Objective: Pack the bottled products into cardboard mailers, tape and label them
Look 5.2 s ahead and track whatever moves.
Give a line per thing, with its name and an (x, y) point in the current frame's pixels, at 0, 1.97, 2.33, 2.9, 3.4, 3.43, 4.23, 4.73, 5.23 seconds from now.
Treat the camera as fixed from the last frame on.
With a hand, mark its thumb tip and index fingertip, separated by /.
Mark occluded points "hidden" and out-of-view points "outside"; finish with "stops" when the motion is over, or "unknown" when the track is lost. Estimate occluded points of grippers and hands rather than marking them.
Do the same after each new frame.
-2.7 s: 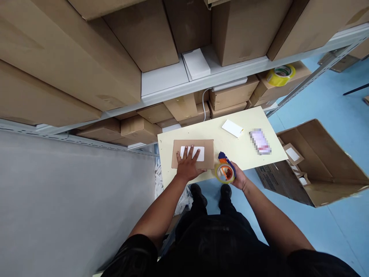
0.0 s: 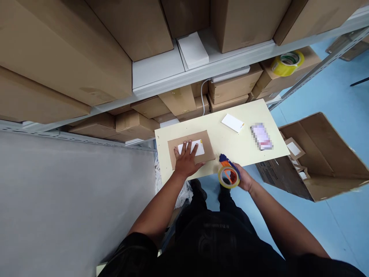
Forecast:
brown cardboard mailer box: (191, 150) (189, 153) (189, 154) (190, 155) (189, 154) (189, 154) (194, 157) (195, 146) (196, 151)
orange and blue tape dispenser: (228, 173) (201, 196) (227, 174) (233, 152) stops
left hand: (204, 163)/(197, 144) (204, 173)/(198, 150) (204, 175)/(198, 151) (190, 154)/(188, 146) (175, 143)/(173, 141) (174, 146)/(172, 143) (174, 148)/(175, 153) (179, 154)/(174, 150) (184, 170)/(176, 161)
right hand: (230, 162)/(224, 167) (196, 191)/(205, 195) (229, 179)/(232, 181) (230, 164)/(230, 159) (210, 155)/(205, 164) (210, 153)/(206, 161) (207, 143)/(209, 146) (212, 143)/(214, 138) (215, 158)/(216, 149)

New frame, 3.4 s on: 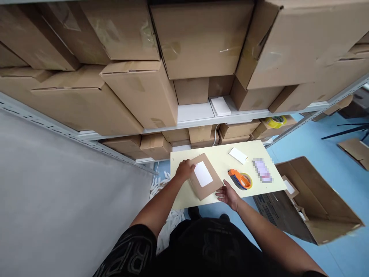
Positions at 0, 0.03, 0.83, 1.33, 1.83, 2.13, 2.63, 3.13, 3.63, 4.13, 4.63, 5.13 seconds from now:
brown cardboard mailer box: (204, 176) (204, 176) (208, 180) (213, 169) (211, 174) (211, 174) (216, 167) stops
left hand: (194, 164)/(191, 162) (193, 166)/(190, 165) (193, 169)/(192, 174) (200, 174)/(195, 170) (200, 191)/(194, 181) (191, 183)/(190, 180) (229, 163)/(228, 163) (249, 158)/(244, 155) (245, 157)/(243, 157) (236, 151)/(231, 148) (234, 149)/(231, 149) (237, 149)/(234, 149)
right hand: (223, 179)/(218, 187) (224, 177)/(219, 184) (221, 168)/(221, 171) (227, 168)/(228, 164) (227, 182)/(228, 174) (232, 186)/(233, 184) (247, 178)/(245, 179) (257, 176)/(254, 177) (259, 173)/(256, 174) (257, 172)/(254, 173) (255, 172)/(251, 173) (254, 172)/(251, 172)

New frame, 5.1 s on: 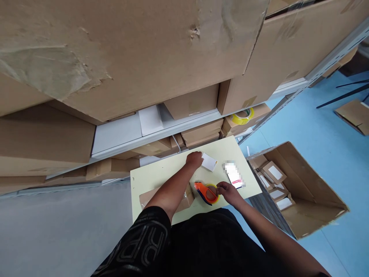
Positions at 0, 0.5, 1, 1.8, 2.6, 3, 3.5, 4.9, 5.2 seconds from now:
white adhesive label: (208, 162) (209, 163) (206, 160) (199, 158) (194, 159) (185, 160) (170, 159) (127, 225) (127, 224)
left hand: (202, 159)/(201, 158) (209, 163)/(205, 158) (212, 168)/(211, 166) (190, 156)/(190, 156) (187, 156)/(187, 159) (177, 159)/(178, 161) (166, 166)/(168, 167) outside/(107, 267) (115, 274)/(120, 266)
right hand: (218, 189)/(216, 188) (219, 188)/(217, 187) (221, 187)/(220, 187) (210, 170)/(208, 166) (201, 163)/(201, 154) (201, 164)/(201, 154) (188, 168)/(187, 163) (109, 250)/(122, 234) (111, 248)/(124, 232)

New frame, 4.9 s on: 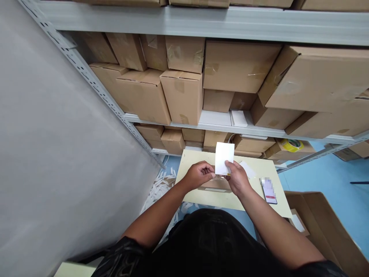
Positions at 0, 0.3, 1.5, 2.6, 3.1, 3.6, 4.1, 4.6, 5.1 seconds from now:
white adhesive label: (224, 158) (228, 157) (226, 174) (210, 179) (215, 166) (213, 167) (220, 171) (218, 173) (216, 175)
left hand: (215, 174)/(213, 172) (224, 174)/(222, 175) (226, 177)/(223, 179) (181, 188)/(181, 190) (152, 201)/(152, 204) unknown
right hand: (225, 161)/(223, 161) (230, 158)/(227, 159) (228, 175)/(229, 171) (220, 170)/(220, 174) (221, 166)/(221, 169) (227, 169)/(227, 173) (233, 178)/(232, 177) (231, 181)/(228, 179) (230, 183)/(228, 180)

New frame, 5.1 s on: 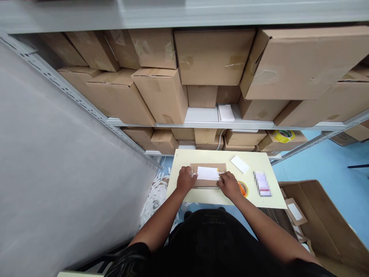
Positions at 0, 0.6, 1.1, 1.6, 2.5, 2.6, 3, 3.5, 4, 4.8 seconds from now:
brown cardboard mailer box: (208, 175) (211, 171) (224, 163) (281, 180) outside outside (353, 224) (353, 224) hidden hidden
white adhesive label: (208, 173) (210, 167) (225, 159) (286, 176) outside outside (364, 225) hidden hidden hidden
left hand: (196, 175)/(192, 171) (197, 172)/(195, 167) (207, 160)/(205, 154) (268, 168)/(266, 160) outside outside (357, 189)/(347, 192) (331, 178)/(321, 181) (285, 214)/(276, 210) outside
right hand: (221, 181)/(220, 177) (231, 174)/(228, 165) (249, 173)/(247, 164) (319, 209)/(317, 199) outside outside outside outside/(367, 221) (340, 213)/(326, 208) outside/(192, 266)

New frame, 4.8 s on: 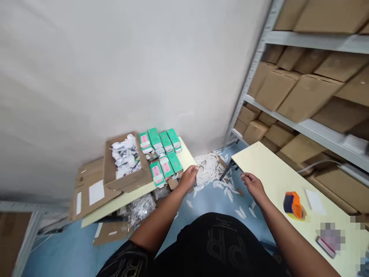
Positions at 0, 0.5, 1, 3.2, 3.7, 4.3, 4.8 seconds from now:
green product carton: (175, 162) (175, 162) (176, 160) hidden (180, 159) (181, 152) (226, 150)
left hand: (198, 167)/(200, 170) (172, 173)/(171, 173) (179, 166)/(176, 166) unknown
right hand: (243, 175)/(240, 175) (199, 161)/(199, 163) (182, 166)/(182, 167) (189, 158)/(187, 157) (186, 161)/(184, 159) (187, 156)/(186, 153) (228, 157)/(228, 152)

